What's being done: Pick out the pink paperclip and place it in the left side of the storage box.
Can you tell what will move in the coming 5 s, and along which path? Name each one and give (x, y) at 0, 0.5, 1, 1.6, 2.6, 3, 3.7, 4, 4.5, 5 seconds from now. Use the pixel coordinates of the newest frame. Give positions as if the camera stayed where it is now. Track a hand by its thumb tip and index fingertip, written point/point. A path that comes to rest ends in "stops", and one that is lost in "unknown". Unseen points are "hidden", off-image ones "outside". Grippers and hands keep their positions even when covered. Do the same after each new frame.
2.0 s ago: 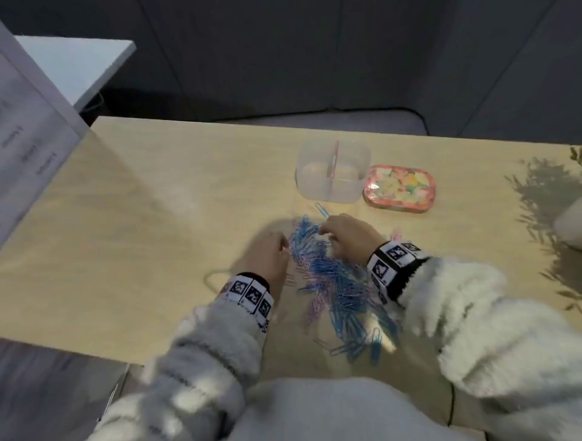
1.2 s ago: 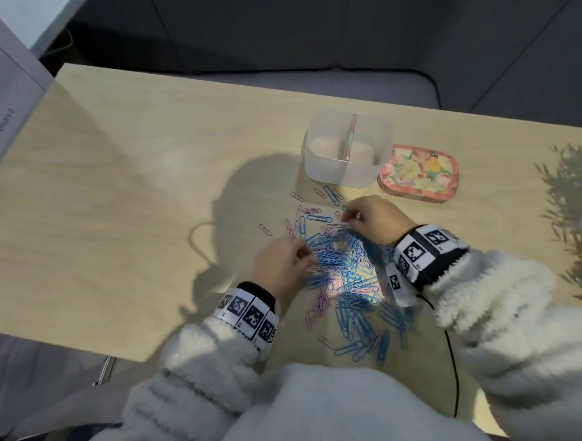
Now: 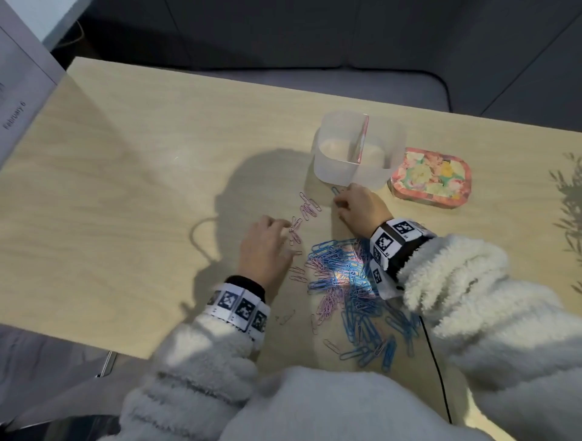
bunch of pink paperclips: (296, 231) (292, 231) (293, 230) (291, 226) (334, 143) hidden hidden hidden hidden hidden
bunch of pink paperclips: (309, 206) (309, 206) (306, 208) (296, 226) (361, 135) hidden hidden hidden hidden hidden
pink paperclip: hidden hidden hidden hidden (346, 216) (352, 218) (353, 190) (341, 144) hidden hidden
left hand: (291, 247)/(290, 224) (283, 232)/(284, 223) (295, 258)/(289, 211) (289, 230)/(289, 222) (329, 142)/(330, 150) (311, 199)/(314, 195) (317, 230)/(314, 229) (315, 224)/(313, 224) (314, 263)/(306, 254) (313, 279)/(312, 272)
right hand: (342, 205)/(340, 204) (363, 204)/(358, 206) (297, 223)/(310, 204) (298, 229)/(296, 226) (371, 132)/(356, 133) (366, 213)/(356, 211) (354, 189)/(352, 189) (345, 143)/(343, 138) (346, 260)/(345, 251) (332, 284)/(329, 275)

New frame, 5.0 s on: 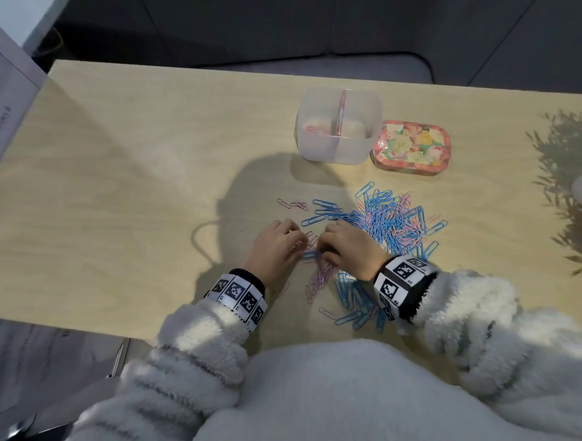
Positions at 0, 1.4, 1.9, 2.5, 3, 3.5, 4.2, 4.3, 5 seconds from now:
bunch of pink paperclips: (316, 247) (304, 245) (322, 177) (342, 118) hidden hidden hidden hidden hidden
bunch of pink paperclips: (307, 240) (296, 245) (298, 233) (315, 112) hidden hidden hidden hidden hidden
bunch of pink paperclips: hidden hidden hidden hidden hidden (316, 248) (310, 247) (311, 247) (331, 188)
left hand: (304, 252)/(303, 247) (298, 250)/(293, 241) (296, 235)/(292, 233) (320, 114)/(315, 116) (322, 121)/(328, 116) (302, 263)/(286, 237) (304, 253)/(301, 243) (304, 251)/(300, 243) (301, 241)/(294, 239)
right hand: (323, 255)/(320, 248) (305, 247)/(304, 242) (326, 183)/(327, 188) (350, 115)/(342, 124) (342, 240)/(335, 237) (339, 225)/(330, 223) (313, 248)/(310, 241) (314, 244)/(313, 240) (332, 193)/(330, 191)

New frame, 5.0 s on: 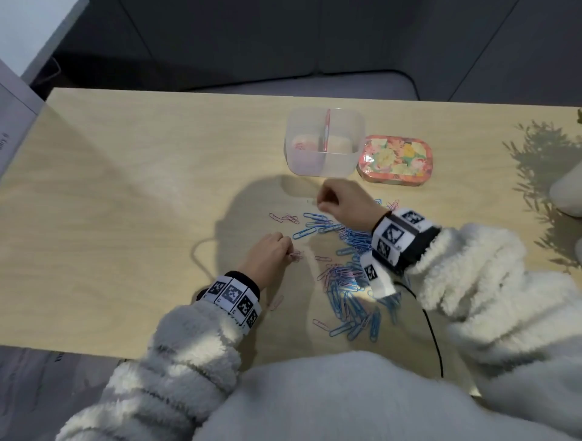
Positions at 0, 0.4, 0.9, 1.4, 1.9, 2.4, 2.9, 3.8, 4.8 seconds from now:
bunch of pink paperclips: (319, 201) (307, 127) hidden hidden hidden hidden hidden hidden hidden
bunch of pink paperclips: (294, 256) (293, 209) (310, 140) hidden hidden hidden hidden hidden hidden
bunch of pink paperclips: hidden hidden hidden hidden hidden hidden (315, 268) (298, 271) (297, 260)
left hand: (293, 253)/(287, 251) (291, 210)/(289, 211) (300, 137)/(305, 141) (294, 221)/(292, 216) (292, 248)/(290, 246) (331, 281)/(325, 270) (276, 299)/(272, 279) (291, 279)/(284, 247) (290, 263)/(288, 257)
right hand: (320, 206)/(319, 204) (316, 128)/(311, 127) (336, 161)/(324, 163) (312, 223)/(312, 219) (342, 221)/(339, 216) (363, 283)/(361, 280) (325, 259)/(320, 256) (321, 328)/(318, 289) (302, 259)/(302, 255)

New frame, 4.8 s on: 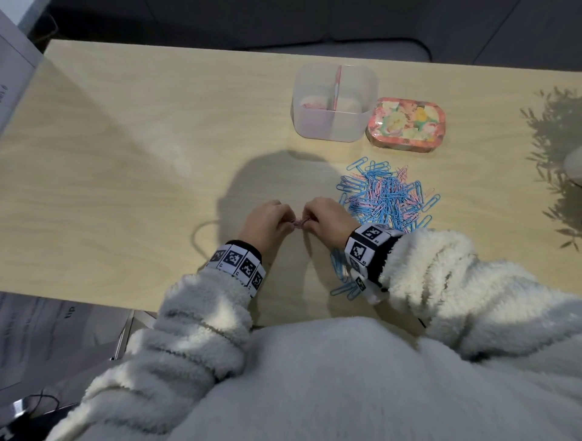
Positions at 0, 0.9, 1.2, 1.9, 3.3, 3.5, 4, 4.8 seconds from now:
bunch of pink paperclips: (295, 224) (297, 162) (317, 99) hidden hidden hidden hidden hidden
bunch of pink paperclips: (301, 223) (329, 95) hidden hidden hidden hidden hidden hidden
bunch of pink paperclips: hidden hidden hidden (403, 172) (410, 182) (430, 177) (451, 189) (400, 130)
left hand: (294, 225)/(291, 219) (296, 160)/(294, 160) (315, 88)/(316, 92) (356, 201)/(357, 194) (349, 167)/(350, 157) (380, 177)/(381, 169) (393, 178)/(390, 175) (358, 100)/(359, 106)
right hand: (306, 222)/(306, 218) (335, 81)/(330, 91) (339, 168)/(335, 174) (394, 200)/(377, 196) (406, 184)/(408, 191) (429, 182)/(426, 183) (451, 170)/(454, 187) (428, 193)/(429, 196)

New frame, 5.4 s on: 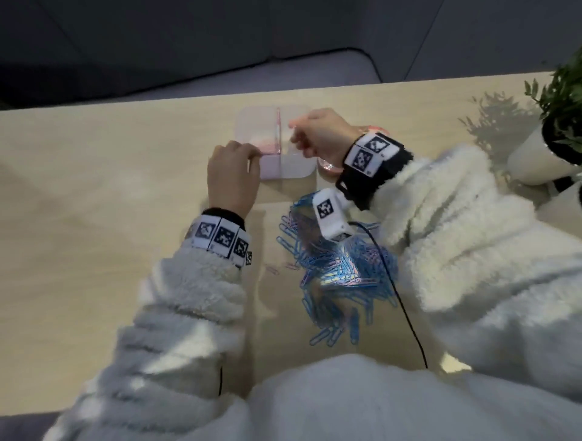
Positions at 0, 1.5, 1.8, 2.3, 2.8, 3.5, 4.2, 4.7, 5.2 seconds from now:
pink paperclip: hidden (299, 219) (274, 211) (305, 211) (299, 213) hidden hidden hidden hidden
pink paperclip: hidden hidden hidden (340, 216) (340, 209) (360, 201) (353, 191) hidden hidden
left hand: (251, 155)/(257, 155) (290, 224)/(290, 221) (272, 214)/(274, 208) (309, 212)/(306, 209) (301, 212)/(300, 214) (300, 204)/(299, 210) (287, 204)/(291, 208) (314, 232)/(307, 228) (266, 213)/(275, 211)
right hand: (299, 132)/(296, 134) (342, 212)/(334, 211) (312, 236)/(313, 234) (345, 221)/(338, 217) (339, 215)/(342, 216) (359, 199)/(368, 206) (351, 198)/(353, 199) (339, 223)/(344, 223) (334, 217)/(327, 214)

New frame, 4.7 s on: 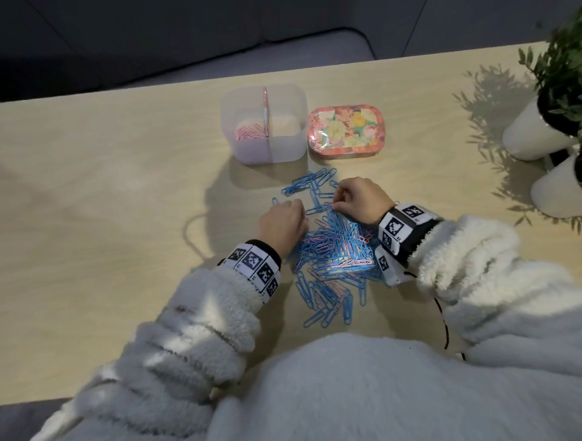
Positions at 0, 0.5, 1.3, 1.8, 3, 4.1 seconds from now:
left hand: (307, 216)/(300, 212) (258, 198)/(267, 196) (270, 225)/(266, 227) (267, 257)/(258, 255) (258, 218)/(269, 214) (276, 241)/(275, 244)
right hand: (332, 206)/(337, 206) (326, 199)/(318, 197) (303, 195)/(304, 201) (291, 233)/(297, 231) (247, 99)/(235, 103) (306, 236)/(309, 235)

